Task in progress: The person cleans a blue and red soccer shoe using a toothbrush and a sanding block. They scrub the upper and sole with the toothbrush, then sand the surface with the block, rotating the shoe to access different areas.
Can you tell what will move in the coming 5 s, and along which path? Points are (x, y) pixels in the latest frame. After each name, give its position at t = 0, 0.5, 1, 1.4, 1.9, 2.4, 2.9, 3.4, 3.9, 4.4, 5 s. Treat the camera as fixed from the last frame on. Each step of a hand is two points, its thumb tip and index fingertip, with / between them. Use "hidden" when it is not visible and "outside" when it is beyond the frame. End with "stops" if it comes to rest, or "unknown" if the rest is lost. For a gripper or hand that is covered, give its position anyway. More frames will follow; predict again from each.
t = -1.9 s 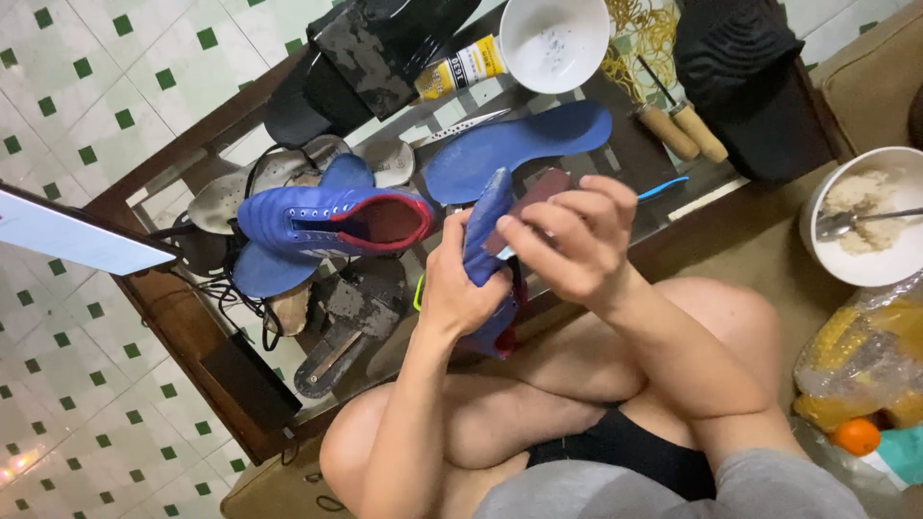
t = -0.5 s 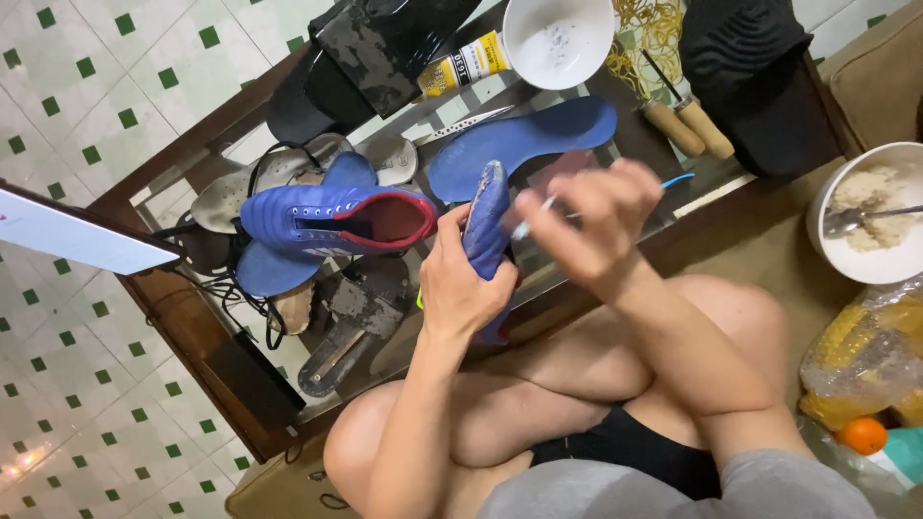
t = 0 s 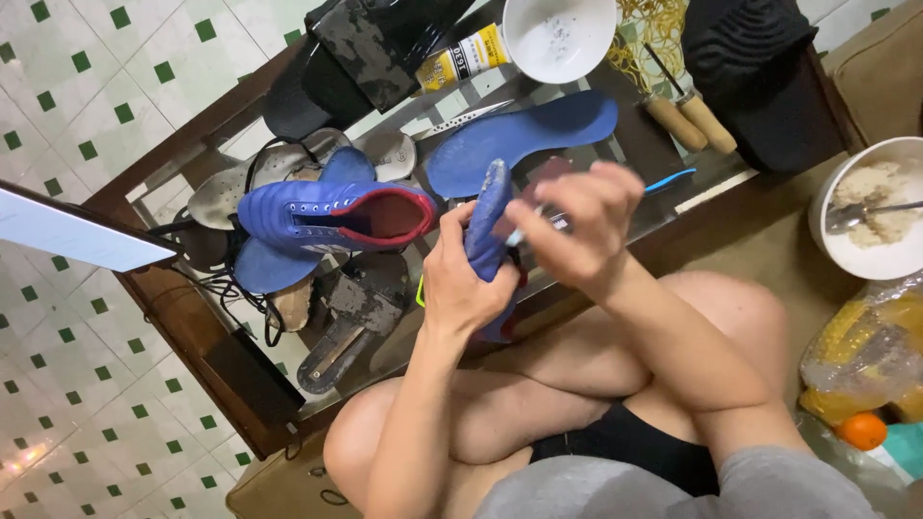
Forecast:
blue and red soccer shoe: (486, 248) (487, 252) (482, 248) (478, 245) (482, 247) (484, 252) (490, 257) (486, 256) (471, 253) (466, 261) (491, 270)
reddish-brown sanding block: (537, 193) (540, 181) (532, 211) (526, 213) (540, 192) (541, 183) (523, 218) (518, 193) (518, 183) (528, 216) (532, 216)
left hand: (507, 263)/(478, 206) (506, 264)/(480, 210) (505, 262)/(471, 209) (508, 260)/(468, 206) (503, 259)/(468, 208) (506, 262)/(475, 210) (511, 269)/(487, 217) (505, 267)/(478, 191) (491, 271)/(481, 210) (449, 252)/(464, 211) (474, 266)/(483, 207)
right hand: (523, 210)/(509, 212) (545, 173)/(526, 177) (514, 226)/(507, 240) (502, 235)/(496, 245) (528, 194)/(511, 206) (541, 176)/(529, 180) (522, 207)/(505, 216) (518, 184)/(512, 190) (520, 176)/(521, 182) (529, 217)/(531, 216) (523, 213)/(526, 209)

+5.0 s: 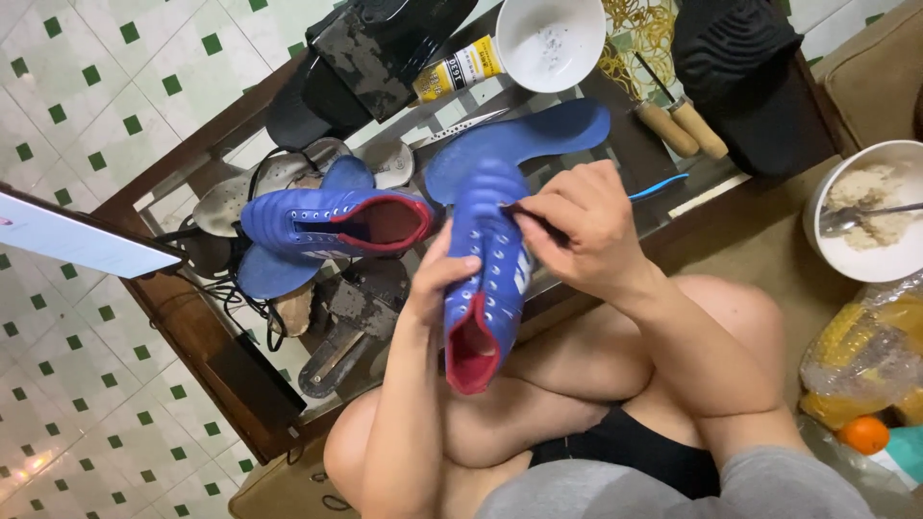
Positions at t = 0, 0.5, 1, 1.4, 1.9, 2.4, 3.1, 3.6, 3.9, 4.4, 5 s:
blue and red soccer shoe: (487, 270) (491, 271) (502, 267) (498, 263) (496, 260) (490, 255) (487, 251) (492, 252) (489, 249) (485, 250) (488, 265)
reddish-brown sanding block: (525, 215) (521, 210) (515, 204) (510, 238) (515, 228) (534, 180) (525, 195) (536, 182) (527, 196) (528, 201) (539, 180)
left hand: (470, 265)/(479, 207) (483, 266)/(484, 206) (494, 270)/(492, 201) (501, 283)/(500, 208) (513, 281)/(494, 199) (517, 274)/(476, 194) (520, 266)/(470, 182) (525, 269)/(473, 184) (518, 265)/(465, 181) (517, 265)/(463, 181) (471, 260)/(472, 204)
right hand: (517, 212)/(519, 208) (510, 206)/(512, 202) (511, 201)/(513, 197) (526, 214)/(500, 239) (514, 208)/(500, 223) (542, 167)/(527, 179) (524, 188)/(504, 204) (535, 173)/(523, 184) (518, 199)/(515, 198) (526, 196)/(514, 198) (552, 164)/(533, 185)

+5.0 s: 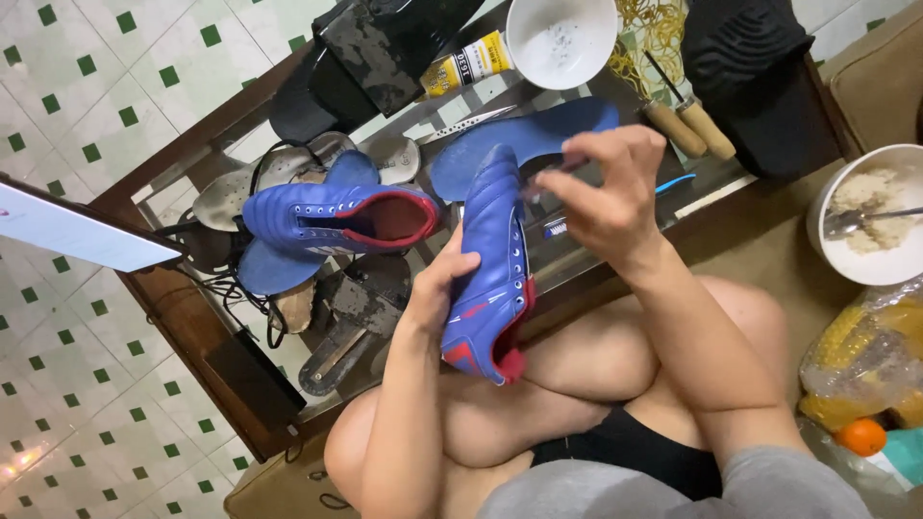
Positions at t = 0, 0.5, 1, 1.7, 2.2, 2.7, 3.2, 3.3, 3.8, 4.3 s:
blue and red soccer shoe: (490, 264) (488, 281) (484, 286) (486, 286) (481, 279) (502, 271) (500, 248) (501, 243) (498, 215) (493, 213)
reddish-brown sanding block: (545, 179) (546, 212) (527, 276) (531, 231) (509, 280) (534, 196) (519, 224) (535, 194) (498, 260) (498, 232)
left hand: (474, 259)/(475, 203) (483, 249)/(499, 209) (485, 244)/(502, 212) (484, 243)/(498, 207) (484, 236)/(496, 201) (515, 299)/(497, 200) (524, 283)/(488, 204) (522, 275)/(485, 199) (516, 283)/(468, 198) (522, 276)/(464, 190)
right hand: (558, 163)/(539, 184) (528, 218)/(538, 219) (510, 282)/(508, 280) (515, 227)/(523, 231) (496, 272)/(499, 279) (534, 175)/(538, 181) (522, 193)/(522, 217) (559, 160)/(543, 188) (485, 254)/(498, 254) (491, 223)/(505, 217)

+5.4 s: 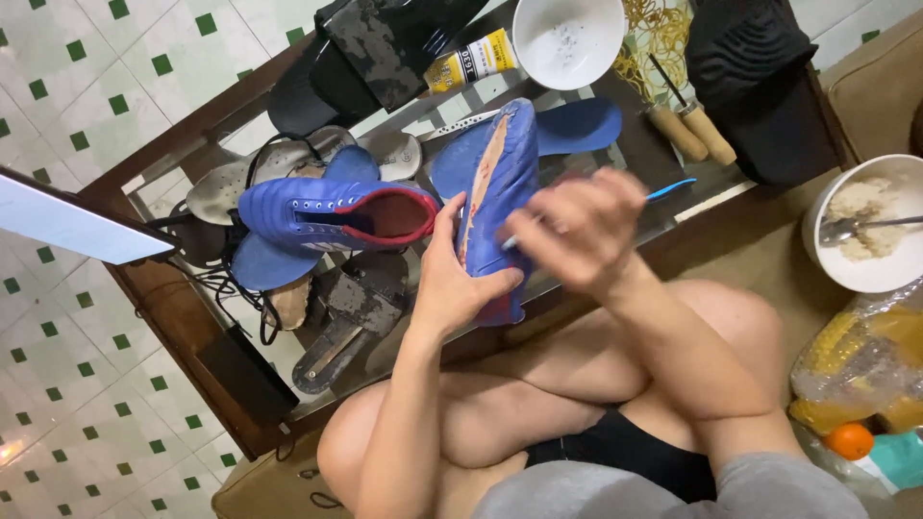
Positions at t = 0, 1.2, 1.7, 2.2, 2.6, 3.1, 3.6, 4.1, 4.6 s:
blue and red soccer shoe: (498, 211) (510, 215) (516, 223) (500, 228) (502, 237) (500, 245) (496, 238) (498, 269) (502, 282)
reddish-brown sanding block: (516, 234) (570, 156) (565, 175) (546, 218) (548, 235) (561, 206) (569, 197) (559, 223) (542, 270)
left hand: (522, 275)/(466, 190) (512, 281)/(484, 201) (470, 266)/(502, 197) (477, 277)/(471, 194) (468, 278)/(491, 183) (457, 272)/(484, 199) (454, 271)/(481, 195) (470, 274)/(504, 214) (486, 286)/(520, 241)
right hand: (520, 202)/(512, 226) (581, 139)/(574, 153) (564, 172)/(567, 169) (548, 204)/(530, 201) (527, 243)/(523, 251) (558, 189)/(550, 209) (569, 183)/(559, 189) (538, 229)/(531, 250) (524, 305)/(522, 315)

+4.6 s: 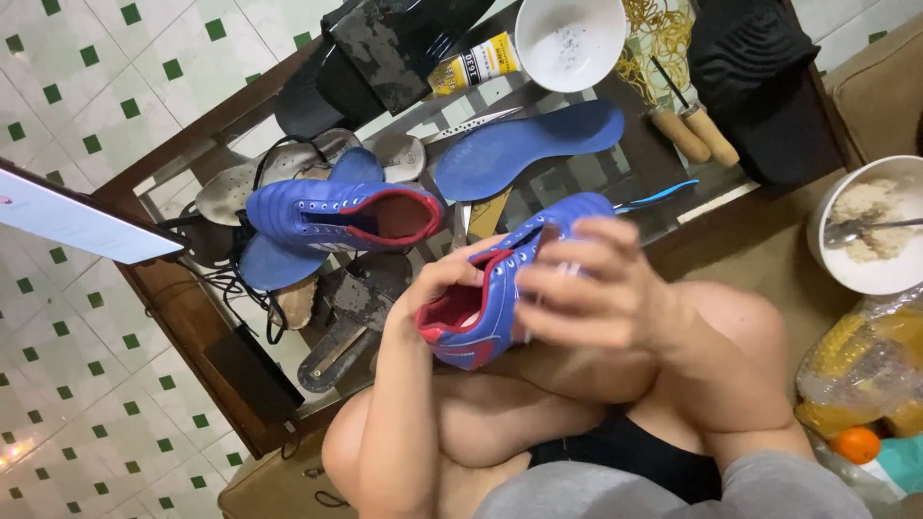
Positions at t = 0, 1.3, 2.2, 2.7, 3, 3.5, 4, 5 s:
blue and red soccer shoe: (502, 281) (409, 210) (393, 207) (396, 203) (410, 203) (413, 196) (390, 193) (394, 192)
reddish-brown sanding block: (539, 267) (525, 223) (523, 197) (524, 231) (518, 215) (522, 190) (506, 181) (505, 182)
left hand: (486, 285)/(519, 240) (465, 253)/(427, 230) (461, 249)/(420, 229) (466, 244)/(422, 222) (454, 248)/(415, 215) (455, 239)/(423, 211) (436, 237)/(410, 221) (441, 235)/(411, 220)
right hand: (522, 302)/(520, 312) (532, 212)/(510, 211) (525, 190)/(517, 190) (521, 218)/(507, 217) (520, 201)/(510, 204) (521, 182)/(515, 182) (509, 172)/(511, 175) (508, 177)/(510, 177)

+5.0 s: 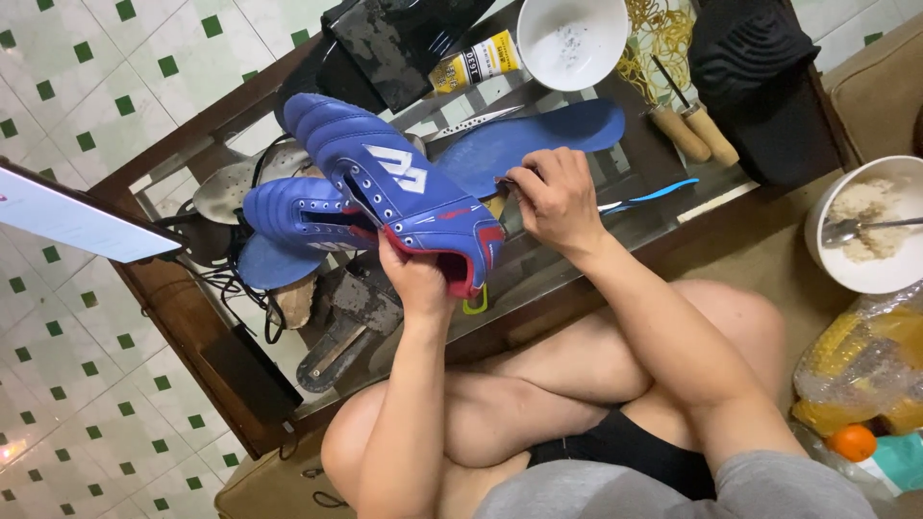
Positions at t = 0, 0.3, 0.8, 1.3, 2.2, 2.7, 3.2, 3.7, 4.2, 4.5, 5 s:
blue and red soccer shoe: (395, 190) (396, 190) (396, 190) (397, 189) (453, 199) (502, 253) (504, 274) (500, 285) stops
reddish-brown sanding block: (505, 182) (505, 182) (506, 182) (506, 181) (523, 171) (549, 297) (531, 293) (513, 324) (519, 283) (511, 305) (520, 268)
left hand: (442, 233)/(413, 218) (443, 233)/(414, 219) (442, 233)/(413, 218) (445, 234)/(416, 219) (459, 269)/(424, 185) (460, 250)/(494, 186) (477, 259)/(525, 215) (478, 278)/(534, 232) (484, 278)/(529, 232) (487, 281)/(535, 235) (485, 272)/(523, 217)
right hand: (508, 176)/(510, 176) (510, 178)/(510, 178) (508, 177)/(510, 177) (510, 177)/(510, 177) (526, 166)/(520, 166) (540, 287)/(535, 294) (527, 287)/(523, 296) (496, 313)/(505, 328) (513, 265)/(517, 279) (497, 302)/(498, 315) (507, 248)/(512, 265)

